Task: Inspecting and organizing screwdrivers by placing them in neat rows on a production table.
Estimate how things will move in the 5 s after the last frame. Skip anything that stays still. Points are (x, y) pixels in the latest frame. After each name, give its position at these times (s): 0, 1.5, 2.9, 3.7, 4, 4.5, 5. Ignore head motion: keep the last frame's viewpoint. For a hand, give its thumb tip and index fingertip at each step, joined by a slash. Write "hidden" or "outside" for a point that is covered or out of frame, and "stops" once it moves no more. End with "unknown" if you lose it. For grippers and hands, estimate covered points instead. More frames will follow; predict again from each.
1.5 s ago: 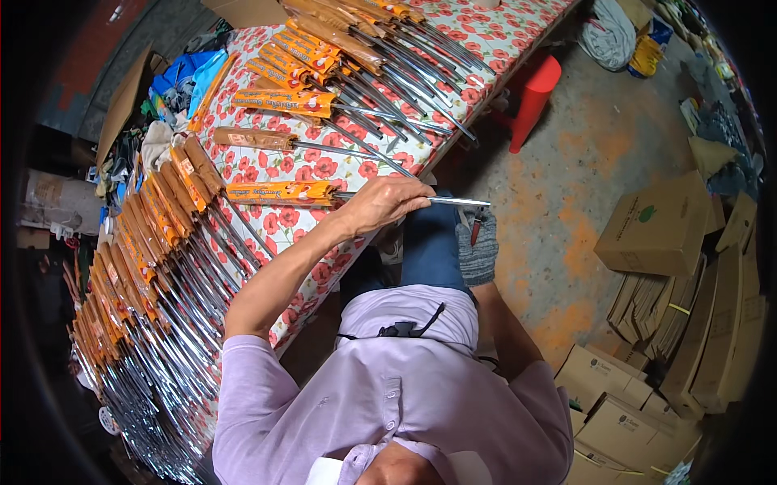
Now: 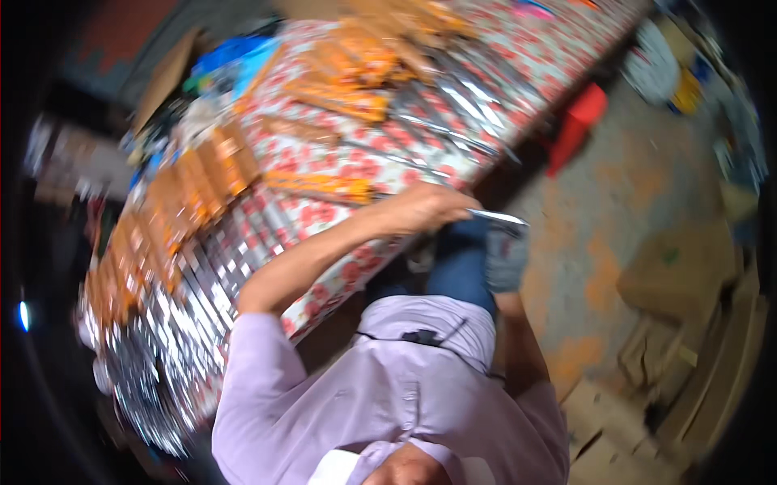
small red-handled cutters: hidden (484, 249) (498, 242) stops
metal rod tool with orange sleeve: (347, 143) (359, 155) (408, 189) (404, 187) (404, 188) (398, 187) (392, 186)
left hand: (463, 219)/(473, 209) (416, 182)/(419, 170) (471, 215)/(469, 204) (472, 217)/(476, 206) (474, 216)/(476, 207) (466, 212)/(475, 207) (467, 211)/(474, 206)
right hand: (493, 231)/(504, 224) (472, 246)/(487, 230) (482, 236)/(504, 222) (485, 235)/(509, 215) (483, 234)/(507, 214) (482, 233)/(505, 213) (485, 232)/(503, 220)

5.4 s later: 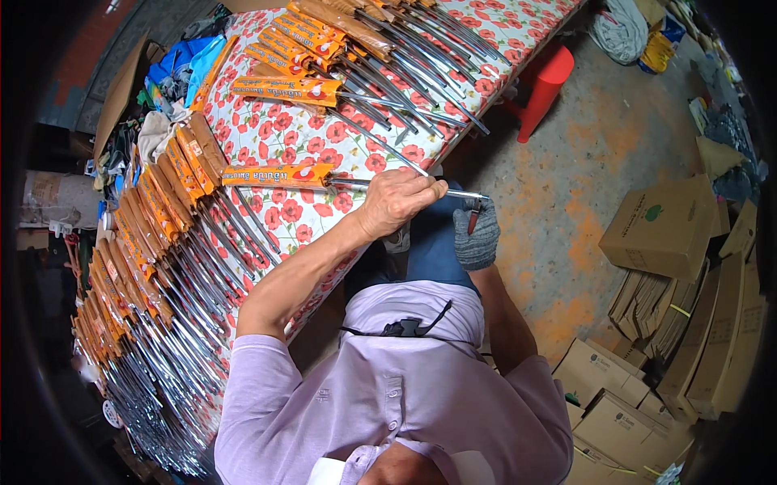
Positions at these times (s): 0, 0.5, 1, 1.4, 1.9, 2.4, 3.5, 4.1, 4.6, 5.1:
small red-handled cutters: (472, 218) (487, 223) (410, 234) (409, 232) (432, 228) (456, 217) (494, 215) stops
metal rod tool with orange sleeve: (346, 182) (344, 181) (238, 190) (207, 218) hidden hidden hidden hidden hidden hidden
metal rod tool with orange sleeve: (346, 95) (346, 95) (346, 95) (346, 95) (341, 95) (345, 115) (363, 180) stops
left hand: (433, 195)/(444, 187) (431, 211)/(437, 189) (290, 222)/(293, 213) (221, 252)/(229, 239) (334, 124)/(337, 98) (391, 134)/(402, 121) (414, 191)/(413, 182) (428, 195)/(429, 183) stops
right hand: (455, 211)/(470, 200) (467, 209)/(477, 202) (399, 240)/(400, 219) (405, 243)/(401, 219) (414, 237)/(427, 210) (439, 219)/(454, 195) (473, 213)/(497, 190) stops

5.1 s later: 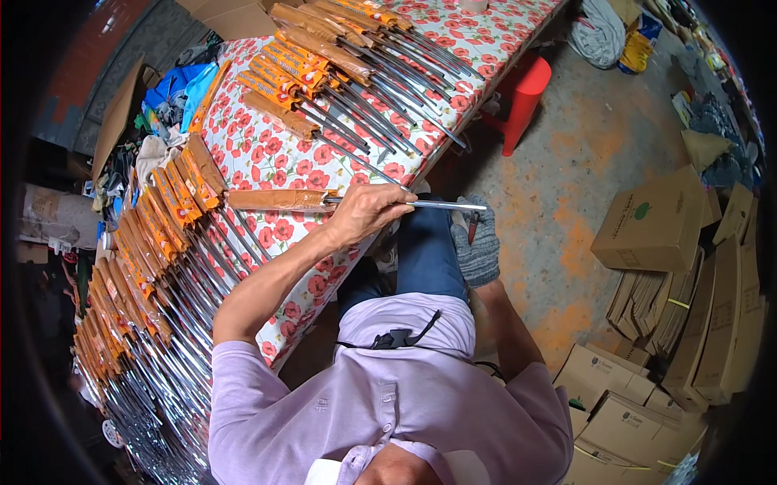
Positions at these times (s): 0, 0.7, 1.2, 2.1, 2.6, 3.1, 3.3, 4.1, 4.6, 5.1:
small red-handled cutters: (472, 228) (472, 229) (464, 226) (413, 228) (409, 233) (455, 231) (463, 224) (471, 218) (473, 223) (482, 219)
metal rod tool with orange sleeve: (346, 201) (347, 202) (339, 205) (188, 257) hidden hidden hidden hidden hidden hidden
metal rod tool with orange sleeve: (324, 139) (324, 139) (324, 139) (324, 139) (324, 139) (338, 165) (343, 182) (345, 193) (347, 194) (344, 200)
left hand: (408, 210)/(410, 200) (410, 212)/(411, 201) (401, 212)/(409, 198) (199, 274)/(205, 269) (273, 204)/(277, 182) (395, 189)/(395, 179) (412, 189)/(409, 181) (422, 204)/(422, 193) (423, 206)/(424, 196) (426, 232)/(427, 220)
right hand: (451, 227)/(474, 197) (450, 228)/(468, 206) (444, 219)/(460, 208) (406, 237)/(409, 215) (394, 246)/(402, 225) (438, 231)/(453, 215) (449, 221)/(466, 206) (453, 214)/(473, 189) (452, 218)/(471, 202) (454, 211)/(458, 206)

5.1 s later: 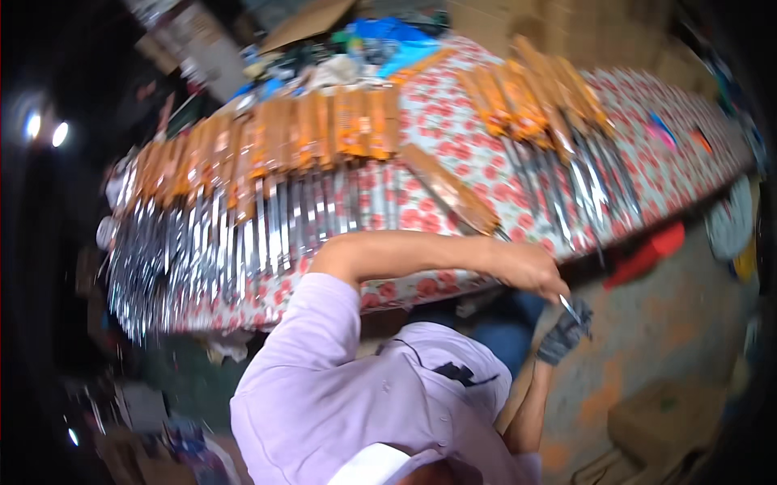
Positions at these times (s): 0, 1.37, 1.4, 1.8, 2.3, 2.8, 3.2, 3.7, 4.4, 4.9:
small red-handled cutters: (575, 323) (519, 246) (515, 243) (516, 248) (521, 246) (522, 251) (522, 255) (517, 246) (505, 240) (499, 233)
left hand: (551, 307)/(555, 299) (408, 129)/(405, 122) (413, 123)/(410, 118) (399, 110)/(398, 105) (353, 126)/(352, 120) (360, 122)/(355, 121) (374, 115)/(369, 110) (383, 118)/(376, 107) (450, 139)/(460, 124) (514, 177)/(533, 168)
right hand: (561, 303)/(566, 301) (515, 248)/(530, 236) (512, 240)/(526, 228) (508, 245)/(520, 237) (519, 241)/(525, 233) (517, 244)/(525, 236) (518, 248)/(527, 241) (512, 241)/(523, 232) (502, 239)/(511, 236) (500, 237)/(508, 230)

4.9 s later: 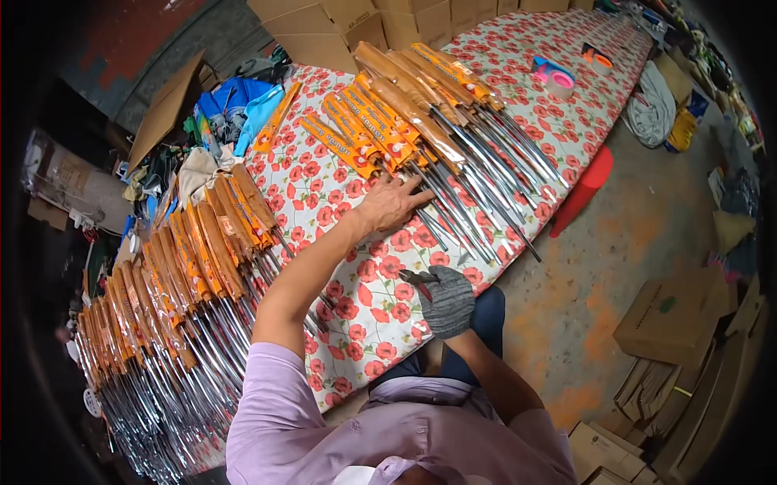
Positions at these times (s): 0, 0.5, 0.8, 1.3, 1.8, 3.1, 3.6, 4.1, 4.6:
small red-handled cutters: (420, 284) (411, 290) (455, 320) (507, 325) (497, 330) (511, 345) stops
metal rod tool with orange sleeve: (378, 181) (378, 181) (378, 181) (394, 229) (392, 233) (415, 320) stops
metal rod tool with orange sleeve: hidden hidden hidden (399, 220) (398, 228) (390, 253) stops
bunch of orange-sleeved metal rod tools: (422, 169) (424, 166) (426, 172) (442, 203) stops
left hand: (412, 211)/(428, 193) (455, 202)/(477, 190) (459, 214)/(471, 200) (475, 242)/(492, 225) (453, 258)/(461, 246) (488, 336)/(491, 327) stops
right hand: (423, 286)/(428, 277) (414, 294)/(416, 282) (450, 317)/(457, 301) (497, 326)/(504, 314) (485, 330)/(495, 315) (493, 342)/(515, 323) (496, 339)/(520, 316) stops

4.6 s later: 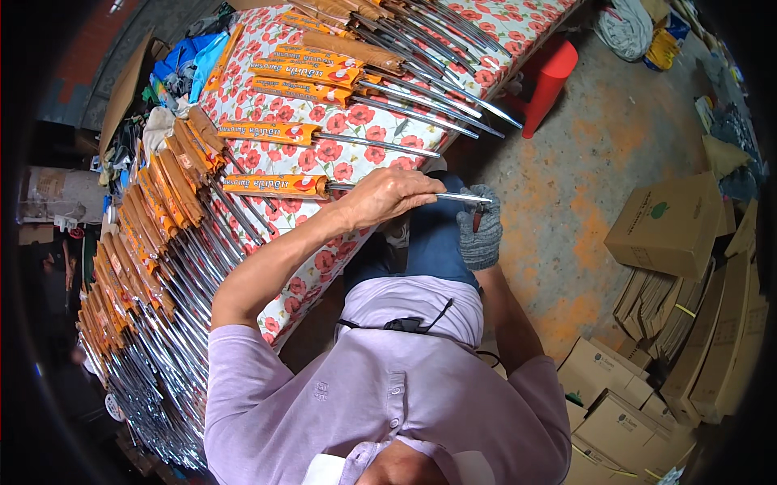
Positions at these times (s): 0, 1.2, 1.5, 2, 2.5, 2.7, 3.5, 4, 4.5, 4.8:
small red-handled cutters: (477, 218) (450, 206) (444, 204) (452, 208) (461, 213) (469, 211) (468, 208) (470, 207) (471, 200) (471, 201)
metal rod tool with orange sleeve: (345, 187) (256, 198) (198, 217) (214, 226) hidden hidden hidden hidden hidden hidden
metal rod tool with orange sleeve: (327, 136) (327, 136) (327, 136) (327, 136) (328, 139) (334, 147) (345, 163) stops
left hand: (433, 203)/(442, 190) (334, 249)/(344, 238) (220, 245)/(223, 239) (202, 244)/(206, 225) (396, 160)/(399, 143) (409, 166)/(408, 155) (428, 182)/(424, 174) (426, 182)/(421, 174) (427, 181)/(420, 176) (427, 179)/(414, 178)
right hand: (456, 211)/(478, 186) (451, 200)/(459, 184) (429, 206)/(439, 182) (433, 214)/(443, 191) (444, 213)/(462, 196) (451, 212)/(469, 195) (451, 204)/(466, 189) (452, 203)/(469, 184) (451, 198)/(471, 172) (450, 196)/(471, 172)

